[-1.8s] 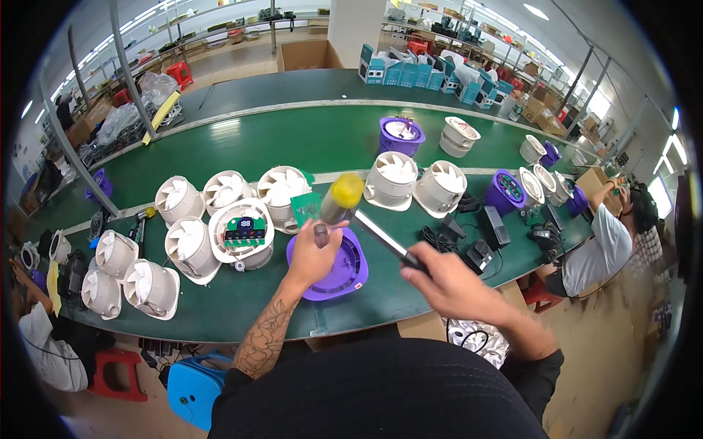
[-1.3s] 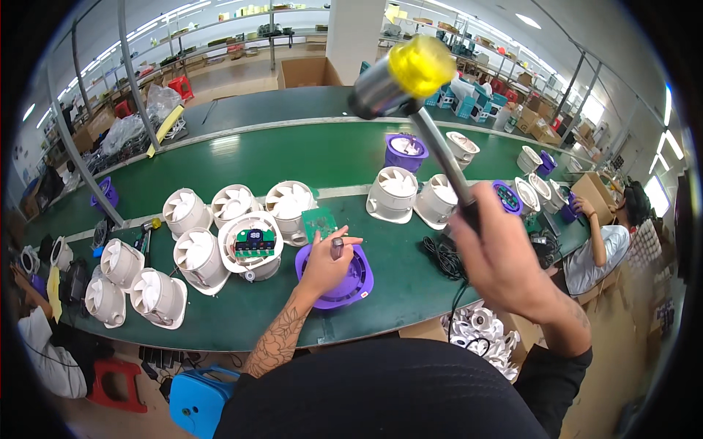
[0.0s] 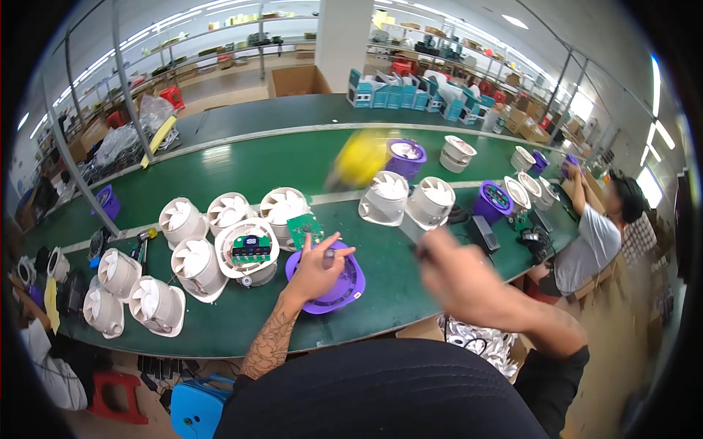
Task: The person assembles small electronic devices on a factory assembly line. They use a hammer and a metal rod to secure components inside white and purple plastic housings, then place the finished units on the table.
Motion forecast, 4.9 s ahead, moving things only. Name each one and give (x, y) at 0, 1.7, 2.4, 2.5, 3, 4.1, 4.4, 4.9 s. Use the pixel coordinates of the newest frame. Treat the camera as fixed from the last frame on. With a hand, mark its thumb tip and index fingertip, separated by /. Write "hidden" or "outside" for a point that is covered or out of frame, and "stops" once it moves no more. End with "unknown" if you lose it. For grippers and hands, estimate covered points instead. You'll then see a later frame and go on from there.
yellow-faced hammer: (384, 198) (368, 235) (357, 242) (378, 180) (362, 202) (366, 183) (376, 161) (371, 171)
left hand: (340, 261)/(349, 254) (345, 247)/(349, 247) (344, 251)/(353, 251) (340, 250)/(349, 251) (341, 255)/(350, 256) stops
right hand: (429, 268)/(433, 254) (423, 284)/(418, 272) (425, 268)/(426, 255) (430, 259)/(430, 243) (418, 274)/(419, 258) (421, 265)/(423, 248) (421, 270)/(419, 256) (421, 270)/(421, 254)

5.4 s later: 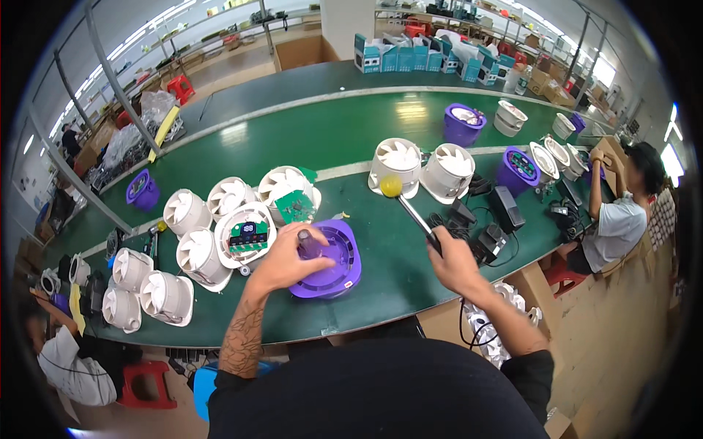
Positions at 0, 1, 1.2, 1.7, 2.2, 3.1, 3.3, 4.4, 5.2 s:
yellow-faced hammer: (409, 209) (362, 212) stops
screwdriver with clear red handle: (306, 243) (219, 274) (235, 296) (302, 275) (299, 266) (323, 127) (324, 129) (239, 299) (265, 254)
purple fan housing with circuit board: (326, 260) (318, 258) (323, 252) (323, 237) (320, 244) (341, 119) (354, 129) stops
white fan impeller: hidden hidden hidden (334, 271) (339, 280) (362, 144) (361, 144) (350, 142) (350, 142)
white fan housing with display board: (246, 236) (246, 236) (246, 236) (246, 236) (246, 236) (246, 236) (246, 236) (303, 273) (313, 272)
left hand: (328, 263)/(324, 248) (258, 284)/(250, 280) (263, 299)/(254, 301) (315, 278)/(309, 273) (318, 265)/(312, 278) (336, 131)/(337, 135) (335, 141)/(344, 160) (252, 302)/(252, 292) (278, 260)/(269, 245)
right hand: (431, 249)/(435, 240) (345, 258)/(343, 234) (354, 250)/(350, 230) (370, 232)/(361, 226) (372, 235)/(363, 224) (379, 118)/(384, 118) (346, 135)/(349, 127) (331, 289)/(318, 240) (380, 318)/(379, 304)

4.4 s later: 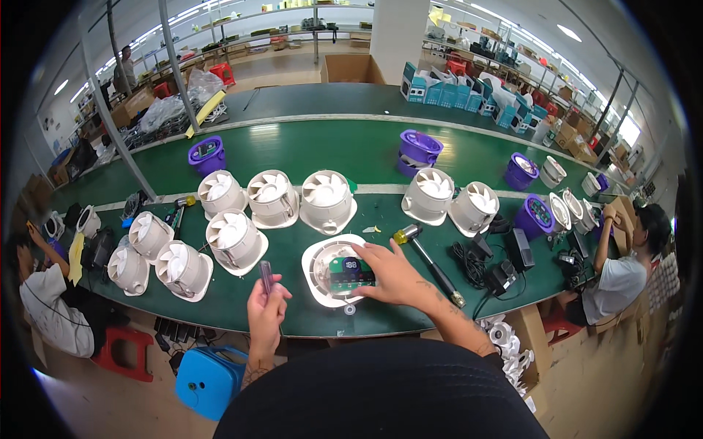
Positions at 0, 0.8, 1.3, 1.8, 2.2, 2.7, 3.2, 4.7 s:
yellow-faced hammer: (424, 256) (424, 256) (422, 253) (433, 247) (384, 247) (402, 152) (379, 162) (422, 249)
screwdriver with clear red handle: (267, 282) (309, 243) (328, 246) (341, 246) (345, 243) (338, 245) (340, 251) (325, 253)
left hand: (280, 287)/(281, 278) (320, 252)/(314, 236) (341, 253)/(340, 252) (359, 241)/(360, 250) (358, 241)/(359, 251) (354, 244)/(359, 255) (355, 254)/(363, 259) (332, 269)/(334, 258)
right hand: (359, 291)/(358, 244) (400, 325)/(401, 312) (439, 278)/(445, 266) (443, 281)/(445, 278) (427, 295)/(427, 283) (443, 265)/(445, 247) (450, 271)/(452, 250) (430, 277)/(440, 262)

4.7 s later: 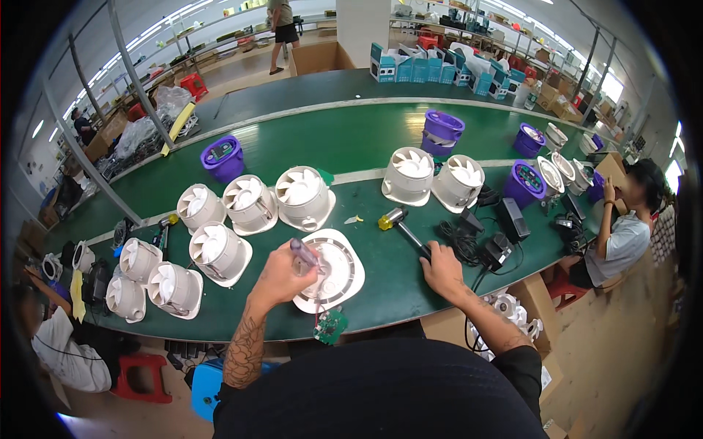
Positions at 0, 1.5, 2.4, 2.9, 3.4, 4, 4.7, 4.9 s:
yellow-faced hammer: (408, 233) hidden (410, 237) (410, 237) (410, 237) (406, 235) (374, 204) (399, 140)
screwdriver with clear red handle: (303, 254) (229, 100) (289, 261) (235, 291) (263, 257) (304, 261) (332, 237) (338, 242)
purple fan housing with circuit board: (223, 158) (223, 158) (335, 269) (330, 274) (338, 271) stops
left hand: (313, 268)/(313, 257) (244, 104)/(245, 112) (300, 270)/(306, 270) (246, 288)/(254, 270) (266, 259)/(266, 240) (318, 266)/(317, 253) (346, 233)/(354, 243) (351, 236)/(361, 247)
right hand: (419, 261)/(428, 244) (281, 126)/(291, 124) (354, 257)/(353, 249) (340, 281)/(335, 230) (269, 231)/(265, 199) (422, 268)/(429, 247) (430, 259)/(436, 245) (437, 241)/(447, 224)

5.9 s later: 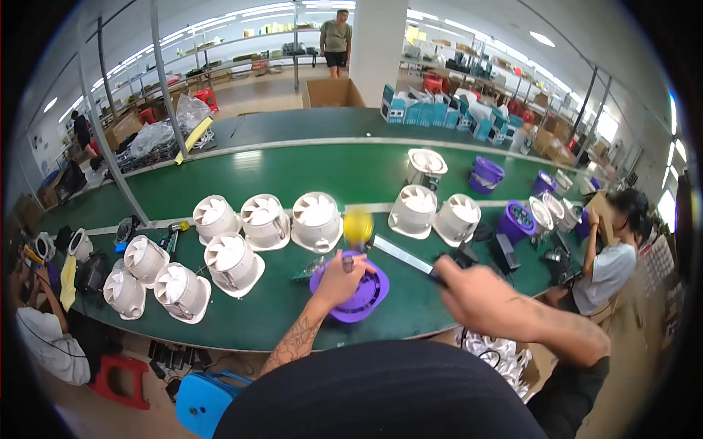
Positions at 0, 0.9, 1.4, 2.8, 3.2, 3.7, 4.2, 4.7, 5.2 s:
yellow-faced hammer: (387, 248) (423, 236) (413, 263) stops
screwdriver with clear red handle: (347, 263) (340, 278) (261, 268) (202, 289) (212, 301) (309, 272) (282, 240) (269, 257) (209, 302)
white fan housing: (233, 263) (233, 263) (233, 263) (229, 265) (235, 273) (351, 287) (359, 258) stops
white fan housing with display board: (316, 222) (316, 222) (316, 222) (316, 222) (316, 222) (316, 222) (316, 222) (308, 236) (244, 274)
left hand: (361, 263)/(368, 272) (357, 289)/(350, 279) (290, 276)/(288, 273) (209, 282)/(211, 276) (215, 297)/(217, 299) (313, 268)/(317, 272) (288, 237)/(289, 236) (269, 253)/(271, 258) (209, 300)/(212, 301)
right hand: (443, 287)/(447, 273) (445, 275)/(451, 263) (404, 284)/(413, 265) (249, 252)/(264, 248) (241, 254)/(252, 261) (377, 310)/(353, 313) (328, 197)/(336, 207) (319, 247)/(308, 209) (258, 316)/(242, 307)

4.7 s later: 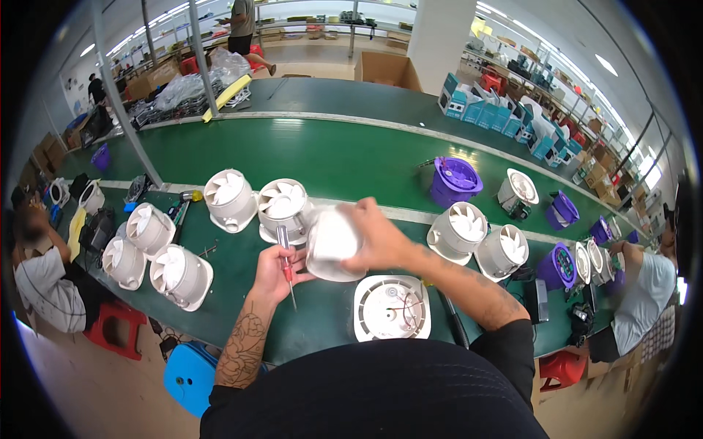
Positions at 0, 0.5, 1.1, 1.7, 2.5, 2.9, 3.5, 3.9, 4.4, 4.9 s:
screwdriver with clear red handle: (286, 255) (209, 290) (248, 197) (247, 183) (206, 197) (206, 200) (206, 195) (213, 190) (211, 192) (165, 192)
white fan housing with display board: (335, 243) (252, 272) stops
white fan housing: (283, 209) (283, 209) (282, 208) (292, 193) (314, 209) stops
white fan housing: (231, 199) (231, 199) (231, 199) (231, 199) (239, 199) (239, 200) (241, 201) (238, 195) (244, 199) (232, 213)
left hand: (286, 251)/(287, 257) (210, 288)/(213, 289) (257, 195)/(252, 199) (256, 191)/(259, 194) (205, 187)/(205, 194) (209, 189)/(207, 194) (210, 183)/(210, 188) (213, 181)/(213, 186) (216, 186)/(215, 190) (173, 184)/(186, 186)
right hand: (345, 260)/(341, 211) (259, 322)/(243, 309) (294, 185)/(306, 198) (313, 217)/(311, 163) (236, 175)/(255, 187) (231, 172)/(253, 186) (242, 168)/(253, 186) (236, 201)/(231, 166) (241, 232)/(226, 215) (412, 248)/(412, 233)

